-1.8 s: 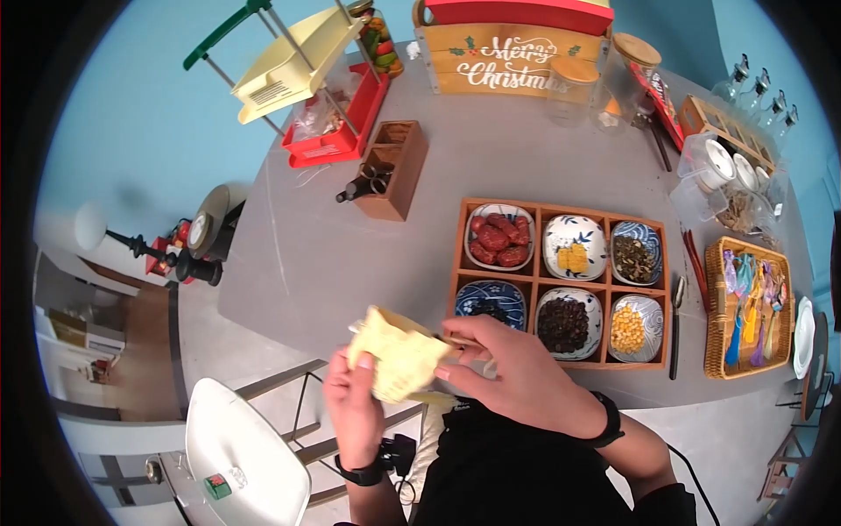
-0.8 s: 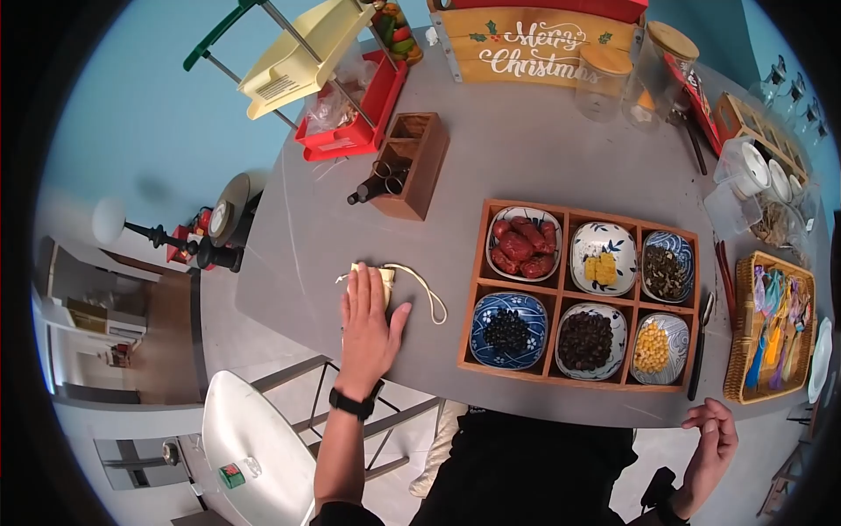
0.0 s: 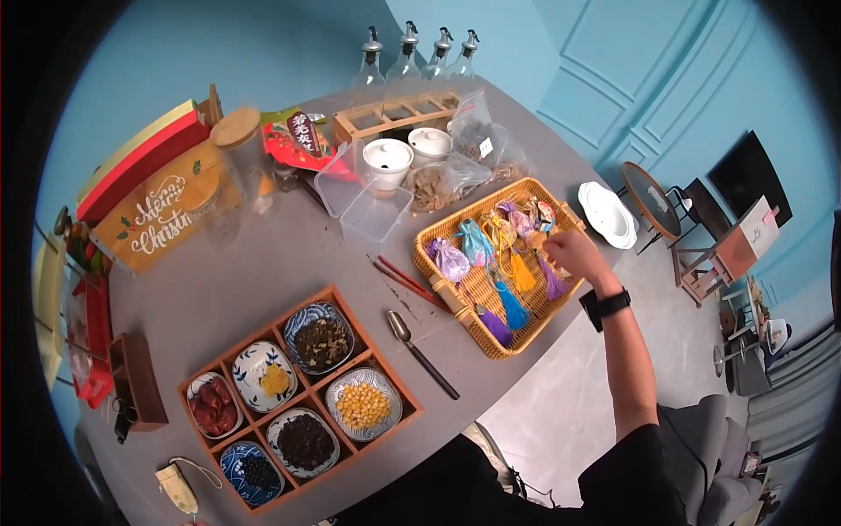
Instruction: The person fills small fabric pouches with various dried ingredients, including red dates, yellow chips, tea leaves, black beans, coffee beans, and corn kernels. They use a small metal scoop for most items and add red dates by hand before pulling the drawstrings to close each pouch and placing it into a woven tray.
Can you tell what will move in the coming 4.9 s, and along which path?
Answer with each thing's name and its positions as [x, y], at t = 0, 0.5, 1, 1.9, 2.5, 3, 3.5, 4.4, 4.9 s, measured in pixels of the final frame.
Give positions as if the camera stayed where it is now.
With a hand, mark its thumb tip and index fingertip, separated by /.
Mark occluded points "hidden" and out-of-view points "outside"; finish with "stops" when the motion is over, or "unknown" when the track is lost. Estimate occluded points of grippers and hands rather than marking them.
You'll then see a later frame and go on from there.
beige pouch with colorful print: [543, 217] [537, 215] [590, 268] [326, 522] [323, 517] [314, 510] [300, 497] [295, 498] [284, 502]
left hand: [184, 522]/[191, 515] outside/[268, 521] [330, 520]/[335, 508] [328, 522]/[323, 505] outside/[305, 515] [312, 523]/[297, 519] [308, 513]/[306, 517] [300, 513]/[307, 517] [288, 514]/[292, 507]
right hand: [546, 257]/[544, 256] [545, 219]/[550, 212] [599, 271]/[601, 263] [362, 523]/[346, 508] outside/[362, 524] outside/[357, 525] [342, 515]/[325, 498] [328, 515]/[307, 488] [313, 515]/[296, 498]

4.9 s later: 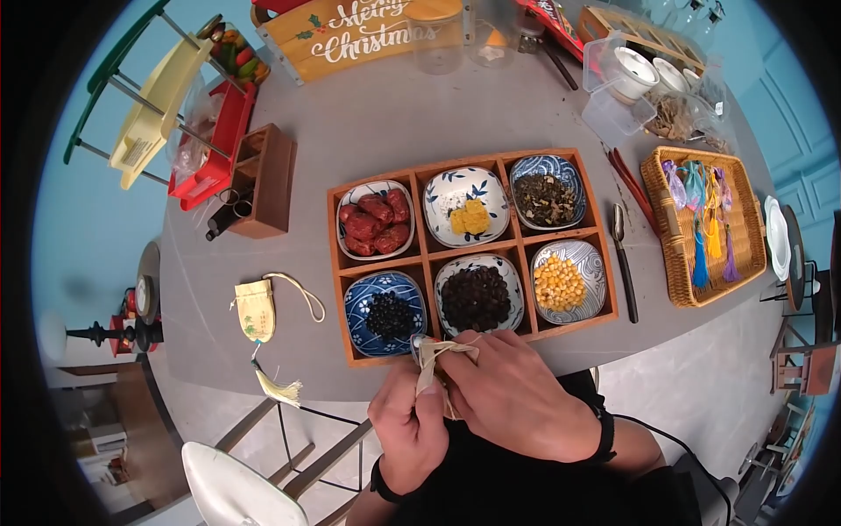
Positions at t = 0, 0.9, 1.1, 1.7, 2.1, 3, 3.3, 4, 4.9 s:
beige pouch with colorful print: [435, 364] [418, 369] [421, 361] [387, 357] [368, 368] [398, 358] [399, 350] [366, 363] [247, 363]
bunch of yellow chips: hidden hidden hidden [445, 299] [463, 209] stops
left hand: [426, 382]/[434, 374] [360, 364]/[383, 348] [341, 355]/[373, 348] [337, 343]/[359, 326] [348, 356]/[361, 333] [369, 360]/[377, 342] [363, 358]/[377, 344] [331, 364]/[349, 332] [225, 369]/[232, 357]
right hand: [454, 392]/[447, 364] [421, 390]/[422, 365] [421, 376]/[422, 351] [428, 332]/[429, 287] [471, 217]/[482, 191] [411, 370]/[407, 347] [425, 361]/[421, 332] [489, 216]/[490, 183] [475, 368]/[460, 352]

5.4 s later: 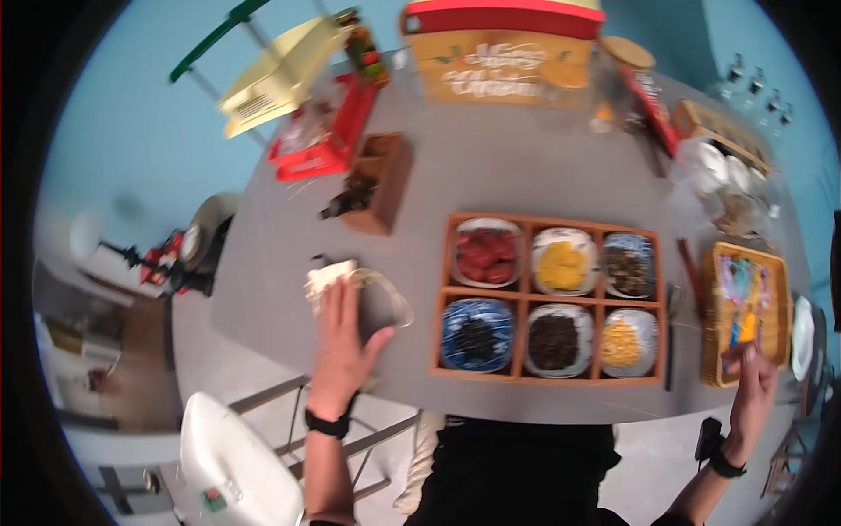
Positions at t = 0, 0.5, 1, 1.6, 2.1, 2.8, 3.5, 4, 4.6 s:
pink and purple tasseled pouch: [765, 288] [765, 288] [797, 298] [597, 434] [606, 413] [659, 356] [671, 248] [681, 202] [671, 176]
left hand: [380, 331]/[342, 286] [393, 336]/[364, 287] [441, 367]/[403, 310] [581, 431]/[580, 425] [590, 422]/[587, 418] [646, 367]/[637, 365] [654, 239]/[637, 247] [678, 193]/[668, 206] [668, 152]/[659, 145]
right hand: [746, 351]/[737, 345] [777, 294]/[779, 289] [791, 304]/[791, 308] [594, 451]/[607, 431] [603, 436]/[620, 394] [670, 371]/[680, 359] [691, 257]/[689, 248] [686, 204]/[684, 206] [675, 190]/[676, 186]

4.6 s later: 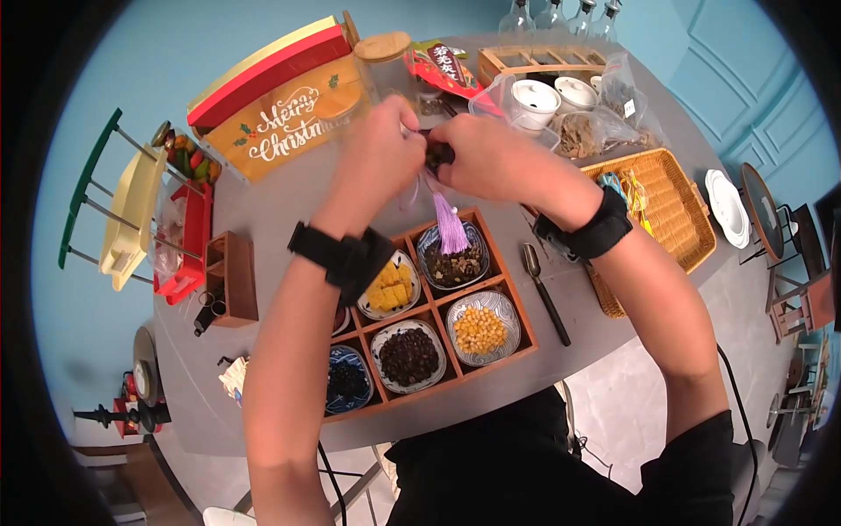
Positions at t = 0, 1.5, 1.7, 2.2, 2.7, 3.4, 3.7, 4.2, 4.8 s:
pink and purple tasseled pouch: [431, 158] [420, 169] [425, 163] [428, 166] [429, 133] [374, 235] [408, 252] [401, 238] [421, 243]
left hand: [420, 134]/[410, 133] [407, 130]/[400, 132] [402, 134]/[401, 138] [412, 130]/[412, 131] [350, 93]/[378, 117] [369, 337]/[446, 220] [433, 325]/[440, 262] [410, 277]/[387, 244] [388, 260]/[397, 226]
right hand: [443, 169]/[449, 161] [440, 173]/[443, 169] [445, 176]/[449, 169] [449, 174]/[448, 165] [462, 118]/[465, 124] [456, 191]/[430, 188] [469, 209]/[437, 199] [576, 315]/[568, 299] [573, 322]/[583, 315]

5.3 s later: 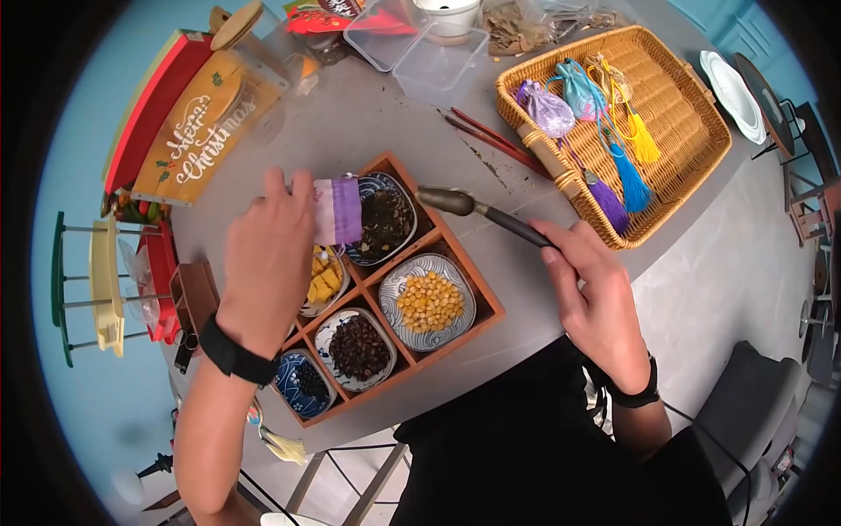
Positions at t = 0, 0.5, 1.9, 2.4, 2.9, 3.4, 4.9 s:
pink and purple tasseled pouch: [335, 212] [342, 221] [336, 222] [334, 224] [334, 233] [331, 231] [333, 238]
small metal scoop with black handle: [493, 214] [424, 207] [380, 205] [382, 205] [403, 212] [411, 214] [386, 226]
left hand: [285, 230]/[294, 198] [299, 246]/[300, 211] [292, 246]/[294, 213] [297, 248]/[297, 212] [294, 249]/[295, 213] [295, 253]/[295, 219] [300, 266]/[294, 232]
right hand: [552, 256]/[542, 228] [468, 228]/[454, 211] [404, 206]/[396, 226] [403, 207]/[386, 202] [424, 218]/[405, 206] [437, 220]/[418, 206] [433, 228]/[412, 211]

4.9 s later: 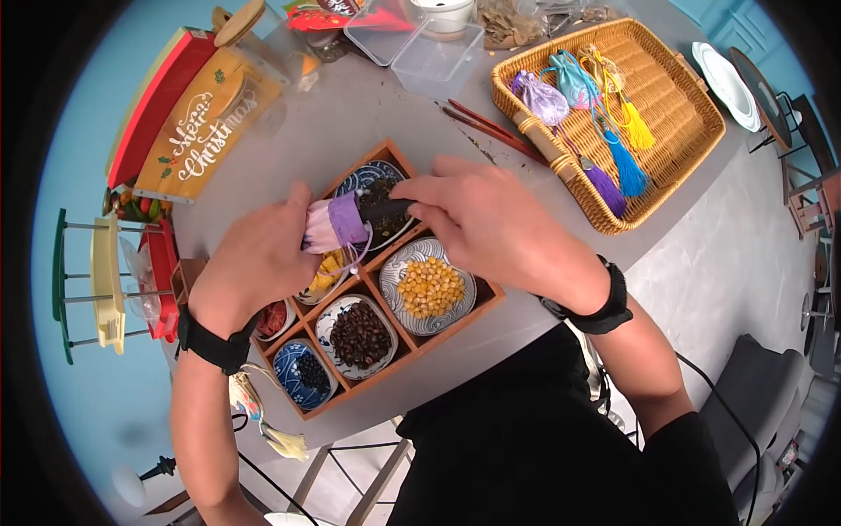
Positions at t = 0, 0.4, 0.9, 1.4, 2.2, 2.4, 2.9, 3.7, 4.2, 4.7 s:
small metal scoop with black handle: [386, 209] [377, 207] [371, 213] [385, 210] [421, 205] [385, 205] [388, 211] [415, 210] [388, 215] [416, 209]
left hand: [301, 250]/[296, 217] [319, 250]/[314, 207] [312, 249]/[304, 208] [311, 250]/[300, 208] [304, 252]/[293, 209] [309, 252]/[303, 205] [302, 240]/[302, 204] [295, 254]/[292, 217] [311, 247]/[306, 210] [294, 237]/[298, 208]
right hand: [432, 207]/[411, 192] [402, 207]/[386, 204] [403, 206]/[393, 209] [417, 203]/[402, 200] [456, 203]/[437, 196] [437, 201]/[417, 196] [417, 208]/[404, 205] [448, 212]/[432, 195] [419, 219]/[401, 210] [450, 207]/[433, 196]

